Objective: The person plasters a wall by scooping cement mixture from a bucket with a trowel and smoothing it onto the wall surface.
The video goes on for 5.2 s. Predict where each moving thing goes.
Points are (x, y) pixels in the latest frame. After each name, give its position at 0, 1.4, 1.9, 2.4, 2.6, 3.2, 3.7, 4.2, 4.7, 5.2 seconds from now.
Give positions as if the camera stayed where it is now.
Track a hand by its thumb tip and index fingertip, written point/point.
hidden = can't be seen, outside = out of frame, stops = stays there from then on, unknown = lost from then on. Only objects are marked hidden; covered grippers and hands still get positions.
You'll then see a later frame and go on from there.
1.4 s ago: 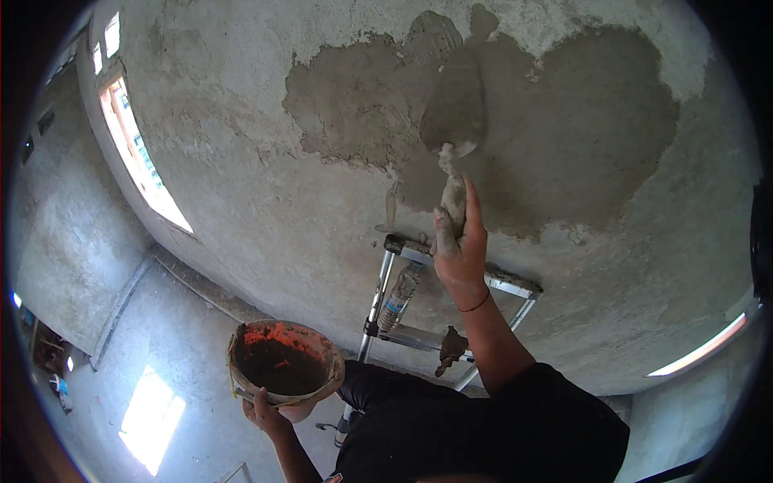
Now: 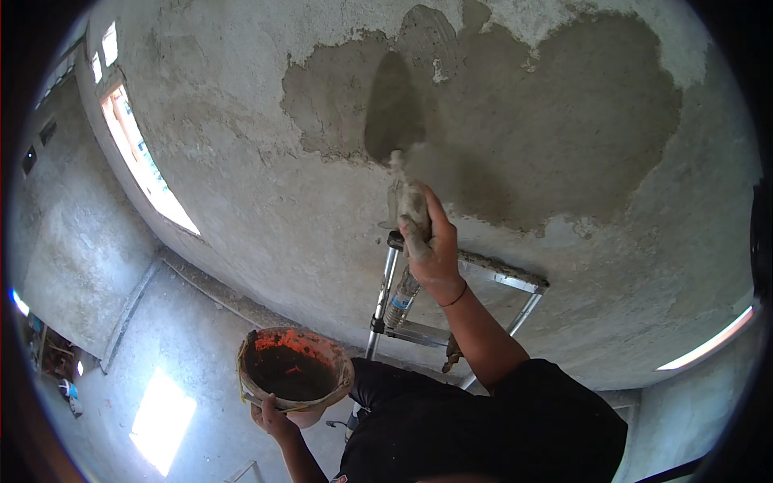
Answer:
pointed masonry trowel: (395, 135) (424, 124) (330, 226) (318, 358) (312, 362) (324, 396) (318, 333) (325, 355) (328, 350) (308, 299)
orange cement bucket: (296, 371) (293, 366) (292, 368) (296, 367) (304, 372) (303, 368) (278, 365) (291, 346) (288, 344) (291, 330)
left hand: (269, 398)/(265, 387) (268, 396)/(264, 385) (272, 396)/(266, 387) (272, 380)/(275, 382) (278, 388)/(278, 391) (278, 383)/(279, 388) (261, 373)/(263, 371) (267, 366)/(268, 361) (266, 361)/(267, 356) (262, 346)/(261, 339)
right hand: (405, 222)/(413, 189) (429, 211)/(438, 179) (379, 287)/(375, 259) (354, 357)/(342, 341) (342, 362)/(329, 348) (351, 365)/(348, 373) (382, 332)/(368, 352) (370, 349)/(363, 356) (370, 355)/(362, 349) (355, 342)/(348, 332)

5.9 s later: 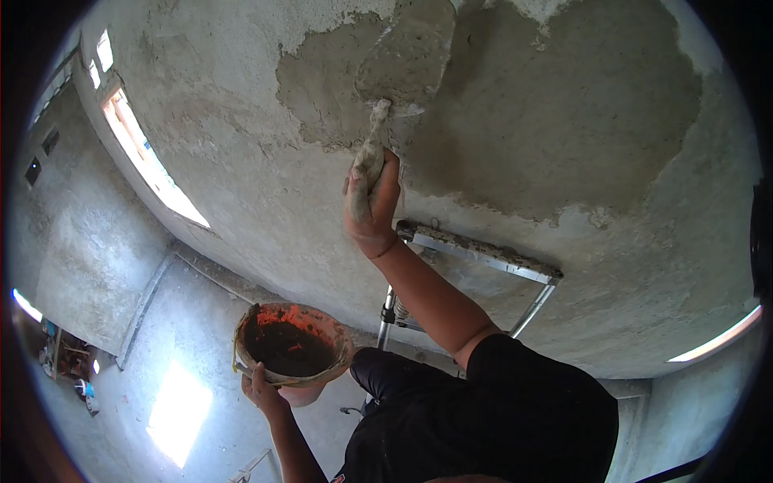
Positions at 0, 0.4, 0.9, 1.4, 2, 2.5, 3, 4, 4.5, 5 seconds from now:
pointed masonry trowel: (393, 85) (393, 91) (375, 111) (378, 103) (366, 132) (382, 103) (435, 86) (365, 92) (383, 113) (390, 68)
orange cement bucket: (294, 347) (282, 369) (287, 373) (291, 372) (291, 372) (293, 375) stops
left hand: (260, 367)/(258, 360) (249, 388)/(248, 381) (255, 397)/(253, 389) (259, 395)/(258, 388) (259, 393)/(257, 386) (262, 395)/(260, 390) (266, 397)/(263, 390) (263, 407)/(261, 401) (263, 403)/(262, 397) (264, 399)/(263, 392)
right hand: (353, 172)/(363, 150) (342, 149)/(352, 137) (356, 195)/(357, 170) (385, 174)/(374, 166) (386, 192)/(379, 187) (401, 164)/(394, 165) (441, 158)/(425, 150) (371, 165)/(372, 161) (379, 175)/(386, 174) (386, 132)/(392, 136)

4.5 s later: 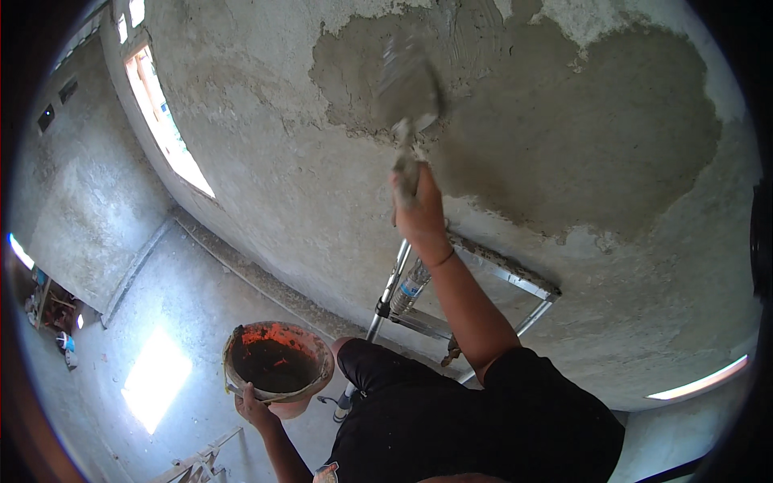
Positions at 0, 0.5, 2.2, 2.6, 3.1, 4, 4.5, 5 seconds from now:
pointed masonry trowel: (408, 109) (424, 65) (374, 172) (332, 302) (323, 331) (307, 369) (323, 299) (355, 140)
orange cement bucket: (278, 363) (281, 362) (282, 364) (293, 343) (297, 351) (295, 353) (274, 343) (291, 343)
left hand: (248, 385)/(247, 378) (249, 380)/(249, 374) (251, 382)/(250, 376) (267, 363)/(265, 362) (281, 358)/(276, 362) (269, 368)/(270, 363) (249, 358)/(249, 352) (261, 361)/(262, 354)
right hand: (396, 172)/(402, 171) (411, 130)/(415, 135) (390, 216)/(397, 208) (371, 332)/(372, 309) (342, 336)/(344, 323) (337, 343)/(343, 359) (377, 299)/(357, 321) (418, 198)/(390, 196)

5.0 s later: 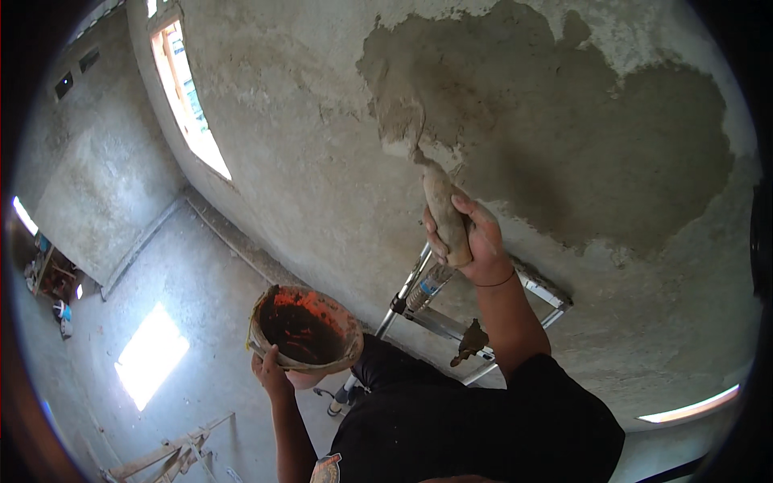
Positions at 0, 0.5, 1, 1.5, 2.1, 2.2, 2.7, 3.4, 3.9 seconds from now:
pointed masonry trowel: (403, 133) (457, 39) (415, 44) (410, 43) (408, 112) (407, 122) (426, 47) (369, 101) (331, 312)
orange cement bucket: (304, 332) (301, 338) (302, 341) (299, 348) (296, 350) (295, 351) (292, 359) (295, 353) (298, 344)
left hand: (272, 347)/(272, 341) (272, 353)/(271, 347) (272, 358)/(270, 351) (271, 365)/(269, 357) (265, 366)/(264, 360) (266, 367)/(265, 361) (263, 376)/(261, 367) (266, 370)/(265, 362) (277, 355)/(275, 350)
right hand: (459, 195)/(430, 190) (470, 125)/(484, 97) (403, 109)/(423, 91) (403, 111)/(418, 94) (421, 104)/(432, 94) (400, 123)/(411, 105) (423, 100)/(436, 86) (393, 137)/(402, 126) (374, 327)/(376, 308)

